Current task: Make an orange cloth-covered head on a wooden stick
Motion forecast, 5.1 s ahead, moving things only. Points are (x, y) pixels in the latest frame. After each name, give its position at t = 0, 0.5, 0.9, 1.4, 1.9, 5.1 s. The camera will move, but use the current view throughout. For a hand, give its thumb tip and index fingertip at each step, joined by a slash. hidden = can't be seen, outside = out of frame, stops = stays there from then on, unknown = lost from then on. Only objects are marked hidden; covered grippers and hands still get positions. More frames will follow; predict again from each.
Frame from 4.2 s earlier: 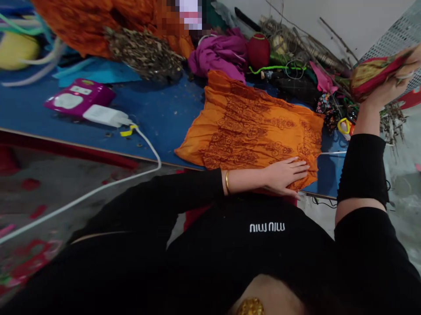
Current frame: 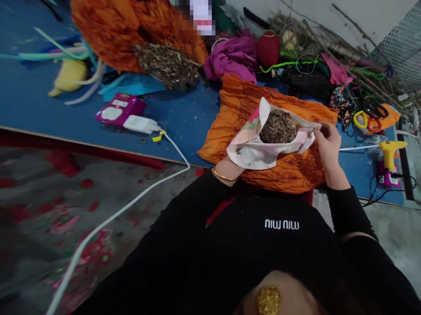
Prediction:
floral white wrapping cloth: (258, 147) (255, 144) (267, 136) (288, 123) (272, 129) (200, 53)
ball of dried plant material: hidden (280, 127) (288, 125) (299, 135) (305, 125) hidden
right hand: (318, 130)/(318, 127) (270, 143)/(286, 105) (274, 141)/(280, 107) (292, 128)/(291, 116) (319, 120)/(306, 118) unknown

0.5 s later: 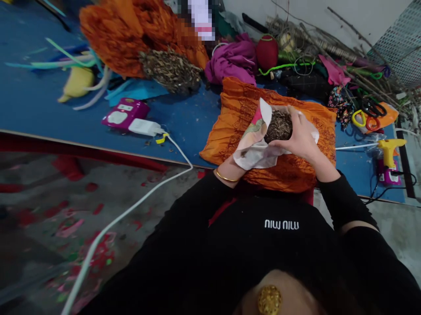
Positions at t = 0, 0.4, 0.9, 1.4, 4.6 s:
floral white wrapping cloth: (255, 144) (266, 136) (286, 122) (271, 129) (200, 58)
ball of dried plant material: (279, 127) (287, 125) (298, 134) (304, 124) hidden
right hand: (269, 143)/(284, 106) (273, 141)/(279, 107) (290, 128)/(290, 116) (317, 119)/(304, 117) unknown

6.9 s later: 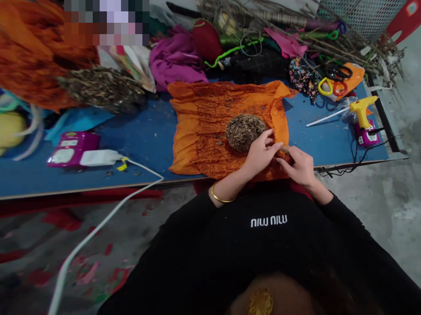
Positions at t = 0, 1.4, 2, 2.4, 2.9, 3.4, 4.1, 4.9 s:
orange patterned cloth piece: (224, 127) (236, 118) (237, 120) (232, 129) stops
long wrapped wooden stick: (280, 18) (280, 18) hidden hidden hidden outside outside (136, 86)
left hand: (281, 144)/(276, 130) (295, 170)/(291, 143) (210, 120)/(213, 112) (205, 116)/(205, 114) (202, 113)/(205, 114) (203, 112)/(205, 112) (204, 112)/(205, 111) (170, 48)/(187, 60)
right hand: (278, 158)/(277, 151) (320, 152)/(324, 149) (298, 110)/(297, 109) (285, 42)/(282, 43) (291, 13)/(292, 11) outside outside (211, 69)/(195, 56)

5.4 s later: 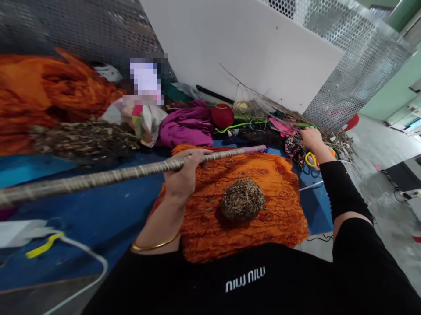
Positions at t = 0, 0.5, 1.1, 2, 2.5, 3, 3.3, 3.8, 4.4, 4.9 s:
orange patterned cloth piece: (227, 192) (227, 192) (227, 192) (227, 192) (227, 192) (227, 192) (227, 192) (227, 192) (240, 197) (235, 197)
long wrapped wooden stick: (168, 165) (180, 160) (177, 164) (175, 167) (172, 167) (175, 167) (175, 164) (161, 167) (145, 164) (133, 198)
thin dry twigs: hidden (283, 102) (295, 114) (328, 130) (365, 100) (375, 92) (308, 104) (299, 112) hidden hidden
left hand: (202, 151)/(208, 153) (206, 155)/(211, 155) (205, 155)/(210, 157) (210, 155)/(215, 157) (211, 156)/(216, 156) (211, 157)/(217, 157) (208, 155)/(214, 157) (205, 148)/(212, 159) (185, 138)/(200, 143) (161, 159)/(180, 166)
right hand: (300, 141)/(301, 137) (282, 104)/(288, 100) (288, 115)/(292, 111) (331, 130)/(329, 131) (401, 96)/(392, 102) (371, 85)/(374, 77) (307, 101)/(309, 105) (297, 112)/(302, 111) (289, 186)/(287, 181) (296, 215)/(296, 210)

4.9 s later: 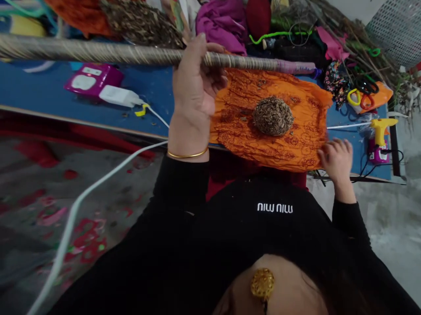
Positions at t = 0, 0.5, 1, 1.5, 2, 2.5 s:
orange patterned cloth piece: (263, 121) (255, 113) (255, 113) (254, 115) stops
long wrapped wooden stick: (181, 58) (243, 100) (286, 97) (294, 96) (295, 98) (314, 92)
left hand: (199, 32)/(217, 48) (290, 96)/(303, 107) (245, 153)/(247, 158) (228, 134)/(236, 134) (205, 147)/(197, 147) (235, 147)/(236, 148)
right hand: (318, 152)/(319, 149) (325, 126)/(302, 112) (339, 112)/(323, 107) (334, 112)/(324, 113) (332, 113)/(324, 113) (360, 111)/(348, 112)

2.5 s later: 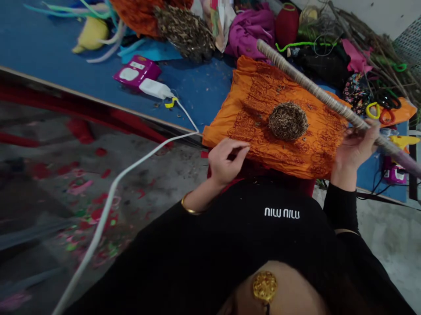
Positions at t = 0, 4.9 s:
left hand: (248, 148)/(248, 148) (293, 144)/(297, 107)

